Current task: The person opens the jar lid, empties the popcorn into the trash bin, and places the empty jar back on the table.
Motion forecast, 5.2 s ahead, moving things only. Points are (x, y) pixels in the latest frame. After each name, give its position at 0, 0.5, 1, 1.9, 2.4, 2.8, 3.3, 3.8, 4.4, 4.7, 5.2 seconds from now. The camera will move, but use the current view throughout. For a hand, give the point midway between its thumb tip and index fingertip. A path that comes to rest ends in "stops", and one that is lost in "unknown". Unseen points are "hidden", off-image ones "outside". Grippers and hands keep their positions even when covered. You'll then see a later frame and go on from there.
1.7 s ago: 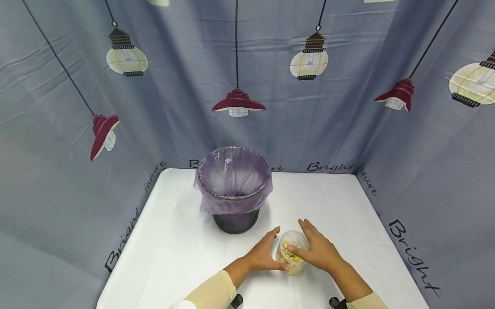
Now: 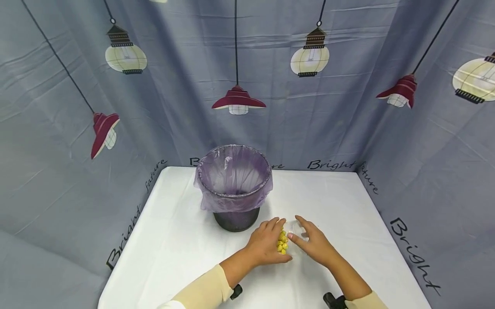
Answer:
clear round jar lid: (295, 234) (297, 236) (298, 234) (299, 234) (296, 236) (297, 235) (296, 236) (296, 236) (295, 236) (300, 226) (327, 220)
right hand: (298, 225) (298, 224) (294, 228) (300, 222) (296, 233) (309, 215) (295, 224) (293, 230) (292, 224) (298, 217) (330, 214)

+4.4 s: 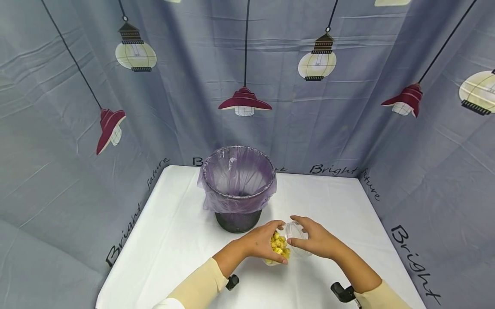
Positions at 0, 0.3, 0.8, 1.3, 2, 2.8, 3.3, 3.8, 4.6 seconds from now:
clear plastic jar: (282, 244) (282, 242) (283, 243) (283, 242) (280, 239) (263, 236) (227, 227) (188, 215) (188, 220)
clear round jar lid: (298, 239) (304, 229) (329, 225) (325, 233) (324, 233) (325, 234) (325, 234) (325, 234) hidden
yellow popcorn: (278, 246) (277, 246) (278, 246) (277, 246) (276, 244) (262, 239) (225, 231) (188, 219) (188, 223)
left hand: (292, 242) (291, 240) (291, 241) (290, 241) (286, 238) (267, 235) (230, 228) (194, 216) (193, 220)
right hand: (296, 227) (301, 220) (332, 219) (330, 229) (328, 231) (328, 231) (328, 230) (327, 230) (275, 162)

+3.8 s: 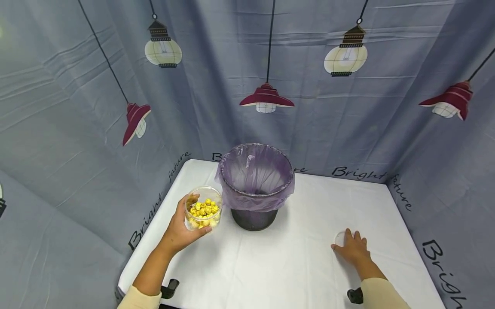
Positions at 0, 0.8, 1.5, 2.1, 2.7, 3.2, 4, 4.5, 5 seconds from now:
clear plastic jar: (203, 209) (204, 215) (206, 179) (233, 153) (243, 153) (243, 153) (250, 153) stops
yellow popcorn: (203, 213) (205, 217) (204, 183) (228, 155) (241, 158) (241, 161) (257, 173) (262, 218) (262, 218)
left hand: (209, 211) (208, 215) (210, 181) (239, 152) (249, 152) (250, 154) (256, 151) stops
right hand: (347, 237) (294, 162) (295, 163) (297, 163) stops

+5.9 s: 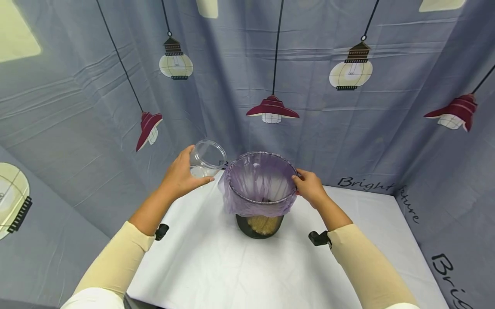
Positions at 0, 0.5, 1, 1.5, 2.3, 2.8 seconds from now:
clear plastic jar: (207, 160) (204, 202) (228, 227) (257, 239) (292, 261) (295, 267)
left hand: (210, 162) (208, 201) (232, 226) (262, 239) (296, 261) (299, 268)

